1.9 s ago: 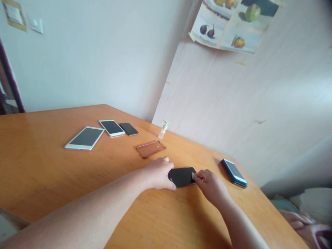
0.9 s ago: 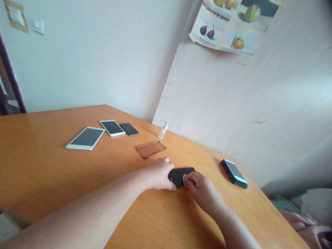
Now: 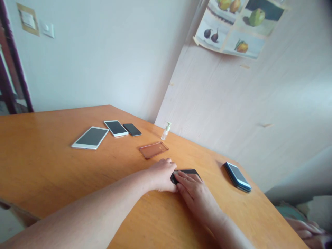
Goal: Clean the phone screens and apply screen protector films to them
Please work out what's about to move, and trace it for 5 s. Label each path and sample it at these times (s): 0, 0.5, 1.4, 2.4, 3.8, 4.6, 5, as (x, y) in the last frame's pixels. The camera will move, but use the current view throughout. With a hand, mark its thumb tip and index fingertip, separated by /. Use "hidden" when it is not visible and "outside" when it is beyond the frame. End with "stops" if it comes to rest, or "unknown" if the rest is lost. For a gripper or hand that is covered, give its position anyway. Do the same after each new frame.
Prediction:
small white cleaning wipe: (175, 173) hidden hidden (195, 180) hidden hidden hidden
left hand: (179, 191)/(174, 176) (177, 189)/(178, 163) (178, 192)/(178, 163) (178, 192)/(177, 169) (179, 192)/(175, 178) (178, 191)/(178, 166) (178, 191)/(178, 162)
right hand: (183, 184)/(176, 174) (177, 184)/(171, 174) (190, 177)/(189, 170) (193, 180)/(191, 173) (190, 185)/(185, 176) (187, 175)/(183, 170) (191, 174)/(187, 169)

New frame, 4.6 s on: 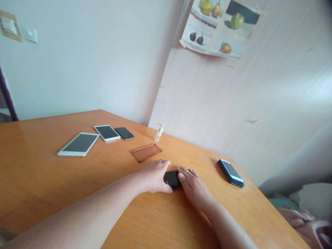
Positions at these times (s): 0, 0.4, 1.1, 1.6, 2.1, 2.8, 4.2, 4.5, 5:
black smartphone: (177, 179) (178, 179) (181, 178) (180, 178) (178, 177) (181, 177) (184, 181) (182, 181) (186, 182)
small white cleaning wipe: hidden hidden (176, 178) (180, 179) (189, 182) (196, 180) hidden hidden hidden
left hand: (171, 192)/(172, 167) (171, 192)/(171, 163) (172, 191)/(171, 169) (172, 192)/(170, 179) (171, 191)/(170, 178) (169, 187)/(171, 176) (167, 186)/(174, 169) (169, 187)/(174, 161) (168, 187)/(174, 165)
right hand: (180, 175)/(177, 170) (184, 174)/(181, 170) (179, 187)/(175, 177) (189, 189)/(179, 183) (191, 185)/(189, 184) (198, 183)/(196, 181) (194, 171)/(193, 173) (181, 173)/(176, 172) (198, 174)/(196, 177)

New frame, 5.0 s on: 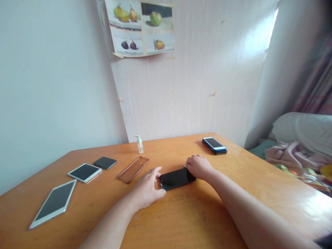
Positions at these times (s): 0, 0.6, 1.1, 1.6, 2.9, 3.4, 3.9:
small white cleaning wipe: hidden (185, 165) (183, 165) (181, 164) hidden (167, 174) (174, 170)
left hand: (163, 192)/(161, 169) (167, 193)/(165, 174) (169, 194)/(165, 178) (169, 194)/(165, 176) (169, 194)/(165, 183) (168, 194)/(163, 171) (168, 194)/(163, 170)
right hand: (186, 165)/(187, 168) (189, 164)/(188, 166) (185, 165)/(184, 167) (181, 165)/(180, 169) (171, 178)/(171, 181) (172, 178)/(167, 179) (177, 176)/(173, 172)

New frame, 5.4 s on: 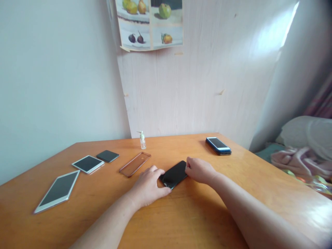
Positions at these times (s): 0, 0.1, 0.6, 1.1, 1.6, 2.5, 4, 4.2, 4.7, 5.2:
small white cleaning wipe: (186, 172) (179, 176) (182, 173) (185, 167) (184, 165) (186, 166) (171, 176) (187, 164) (181, 163) (180, 163)
left hand: (170, 190)/(167, 178) (169, 190)/(167, 179) (168, 190)/(167, 180) (170, 190)/(167, 179) (170, 190)/(166, 170) (170, 192)/(166, 175) (172, 192)/(165, 180) (172, 192)/(166, 178) (171, 192)/(165, 169) (172, 192)/(164, 165)
right hand: (189, 169)/(189, 169) (183, 176)/(181, 175) (186, 171)/(185, 173) (188, 167)/(187, 170) (185, 166)/(185, 169) (190, 166)/(189, 168) (176, 178)/(174, 181) (187, 164)/(189, 168) (181, 165)/(182, 168) (182, 164)/(182, 167)

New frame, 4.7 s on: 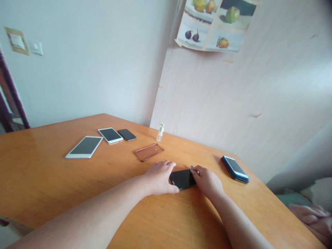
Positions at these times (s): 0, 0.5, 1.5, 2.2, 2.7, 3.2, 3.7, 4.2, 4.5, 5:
small white cleaning wipe: (192, 169) (191, 168) (204, 181) (208, 184) (210, 187) (211, 189) (210, 187) (200, 178) (195, 185) (189, 188)
left hand: (178, 191)/(177, 168) (178, 192)/(177, 164) (178, 190)/(176, 174) (177, 185)/(178, 172) (177, 184)/(177, 172) (176, 184)/(177, 171) (177, 185)/(177, 172) (177, 186)/(173, 171) (179, 186)/(174, 174) (178, 186)/(179, 175)
right hand: (192, 170)/(191, 174) (193, 170)/(192, 172) (204, 179)/(206, 184) (209, 187)/(208, 188) (211, 187)/(209, 189) (211, 187)/(209, 189) (210, 188)/(208, 188) (205, 179)/(203, 177) (199, 187)/(197, 189) (194, 190)/(191, 190)

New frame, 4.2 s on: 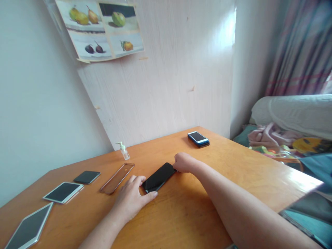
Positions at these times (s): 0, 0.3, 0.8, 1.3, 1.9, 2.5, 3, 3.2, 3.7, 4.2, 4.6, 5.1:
small white cleaning wipe: (175, 168) (171, 179) (166, 186) (162, 191) (163, 188) (166, 168) (167, 168) hidden hidden hidden hidden hidden
left hand: (154, 193)/(148, 181) (155, 192)/(150, 184) (154, 193)/(153, 182) (155, 194)/(153, 182) (153, 195)/(153, 182) (153, 195)/(152, 183) (154, 197)/(152, 184) (154, 197)/(151, 186) (154, 197)/(145, 175) (156, 197)/(145, 174) stops
right hand: (178, 167)/(178, 166) (174, 178)/(175, 180) (170, 185)/(169, 186) (166, 190)/(164, 191) (167, 184)/(167, 186) (169, 167)/(167, 169) (166, 169)/(170, 172) (156, 184)/(153, 179) (154, 188)/(150, 180) (156, 183)/(154, 176) (166, 171)/(165, 164) (168, 172)/(166, 166)

